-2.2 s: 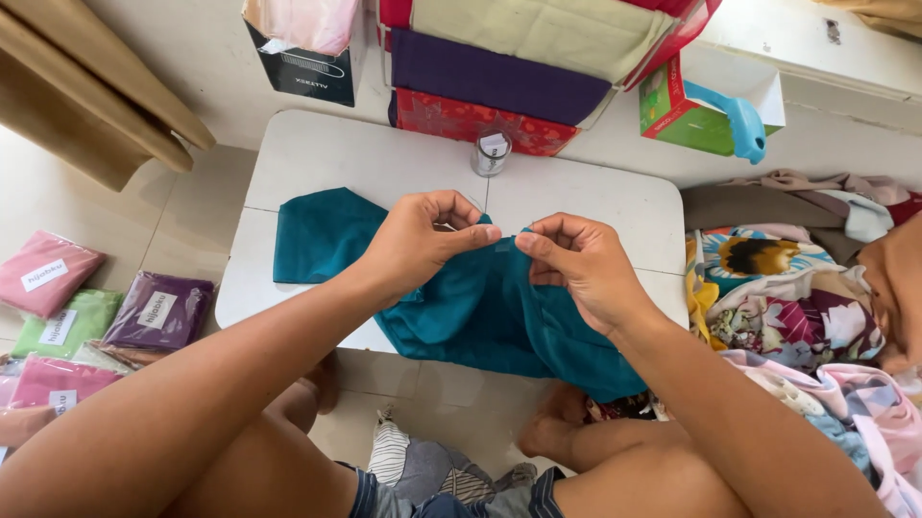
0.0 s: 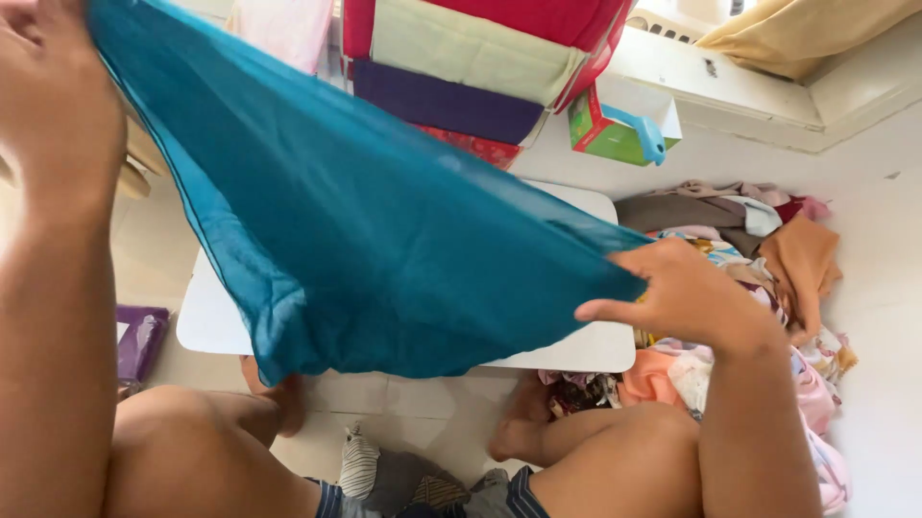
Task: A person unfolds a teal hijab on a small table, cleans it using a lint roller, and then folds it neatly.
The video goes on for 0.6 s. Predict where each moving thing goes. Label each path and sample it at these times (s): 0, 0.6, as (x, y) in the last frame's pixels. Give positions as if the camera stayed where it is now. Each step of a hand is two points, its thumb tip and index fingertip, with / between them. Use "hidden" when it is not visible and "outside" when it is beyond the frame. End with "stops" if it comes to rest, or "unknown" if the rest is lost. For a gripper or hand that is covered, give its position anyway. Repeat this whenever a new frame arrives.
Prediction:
teal hijab: (382, 237) (374, 283)
left hand: outside/(62, 13) (143, 101)/(131, 102)
right hand: (584, 311)/(635, 291) (569, 364)/(577, 335)

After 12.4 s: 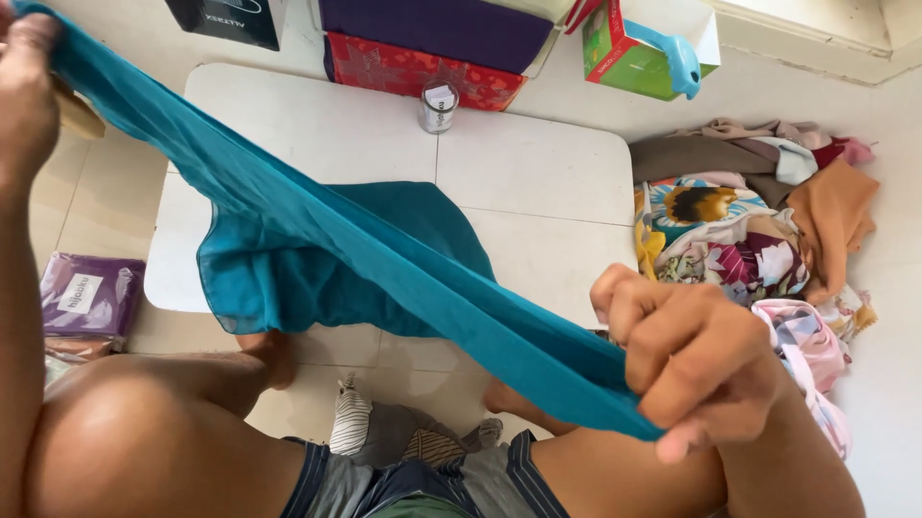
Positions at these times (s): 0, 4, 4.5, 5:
teal hijab: (346, 252) (419, 334) (412, 234) (406, 140)
left hand: (29, 35)/(42, 23) (30, 187)/(42, 181) unknown
right hand: (665, 451)/(659, 433) (885, 422)/(882, 413) unknown

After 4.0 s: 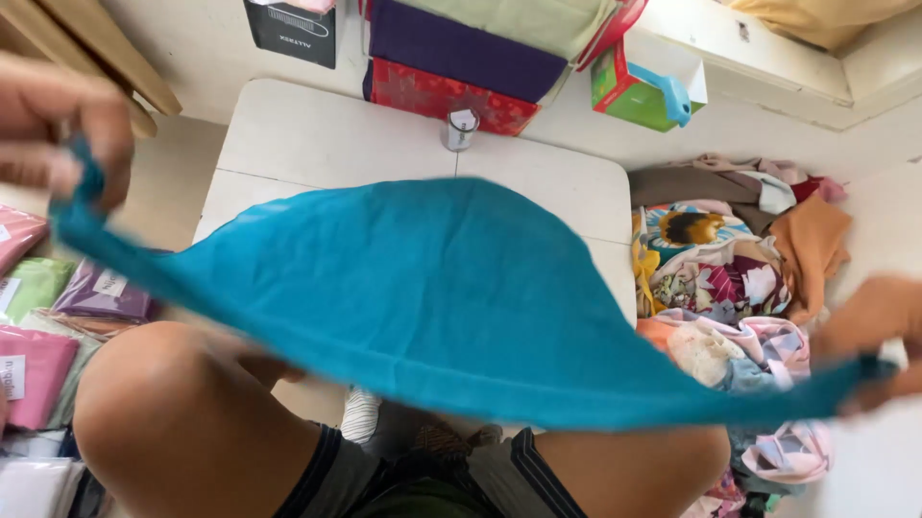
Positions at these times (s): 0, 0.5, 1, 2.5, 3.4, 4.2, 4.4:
teal hijab: (439, 302) (436, 217) (433, 138) (413, 230) (426, 212) stops

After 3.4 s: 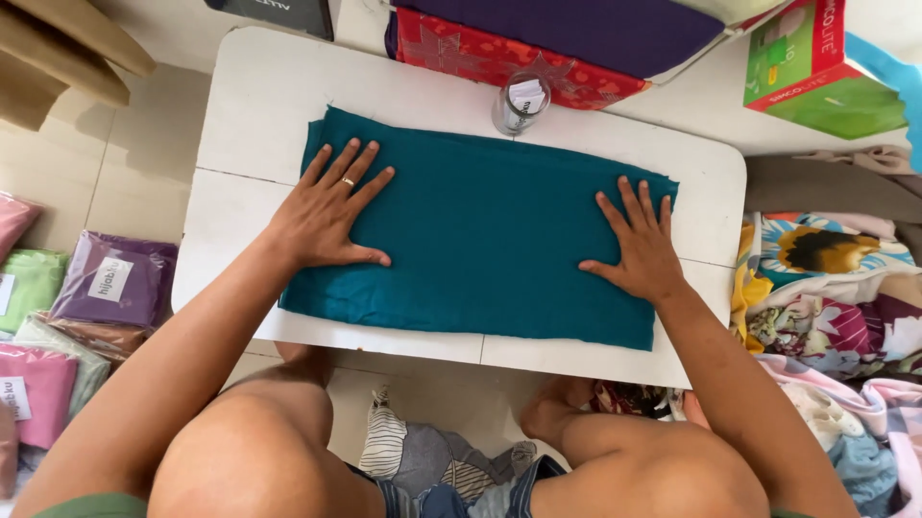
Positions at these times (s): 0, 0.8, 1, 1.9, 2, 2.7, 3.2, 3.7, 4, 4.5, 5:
blue lint roller: (886, 69) (886, 69) (886, 69) (655, 265) (661, 240) (662, 181) (640, 244) (621, 328) (639, 309) (505, 265) (355, 246)
left hand: (391, 266)/(390, 171) (317, 292)/(318, 237) (304, 313)/(300, 276) (354, 269)/(352, 242) (354, 264)/(354, 239) (353, 253)/(346, 226) (352, 254)/(346, 227) (334, 270)/(335, 263) (317, 290)/(335, 281) (320, 224)/(322, 217) (317, 203)/(348, 180)
right hand: (576, 267)/(599, 195) (641, 307)/(671, 281) (650, 242)/(725, 227) (690, 286)/(694, 280) (695, 264)/(700, 255) (675, 234)/(696, 200) (679, 271)/(674, 256) (664, 344)/(659, 335) (694, 344)/(659, 309) (544, 292)/(513, 267) (393, 274)/(359, 245)

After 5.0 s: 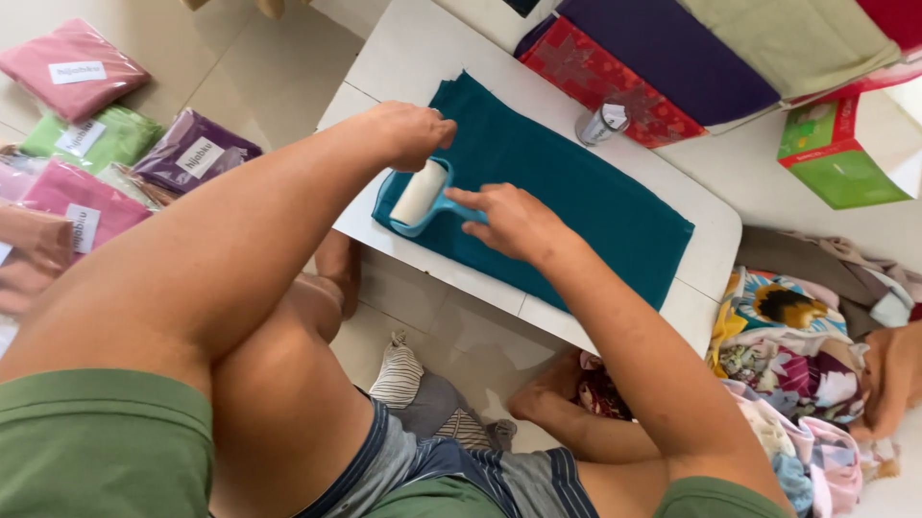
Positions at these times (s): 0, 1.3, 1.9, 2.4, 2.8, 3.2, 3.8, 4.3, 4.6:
blue lint roller: (431, 199) (549, 229) (485, 172) (687, 289) (642, 246) (526, 150) (479, 113) (530, 132) (643, 206)
left hand: (414, 151)/(443, 141) (405, 172)/(402, 170) (369, 187)/(387, 178) (387, 194)/(395, 173) (394, 189)/(396, 173) (394, 191)/(405, 171) (404, 195)/(405, 174) (409, 196)/(395, 180) (411, 194)/(391, 176)
right hand: (470, 226)/(448, 193) (584, 248)/(566, 223) (530, 192)/(505, 164) (722, 317)/(709, 288) (678, 273)/(665, 243) (559, 165)/(540, 141) (513, 131)/(494, 102) (571, 153)/(549, 126) (683, 227)/(665, 201)

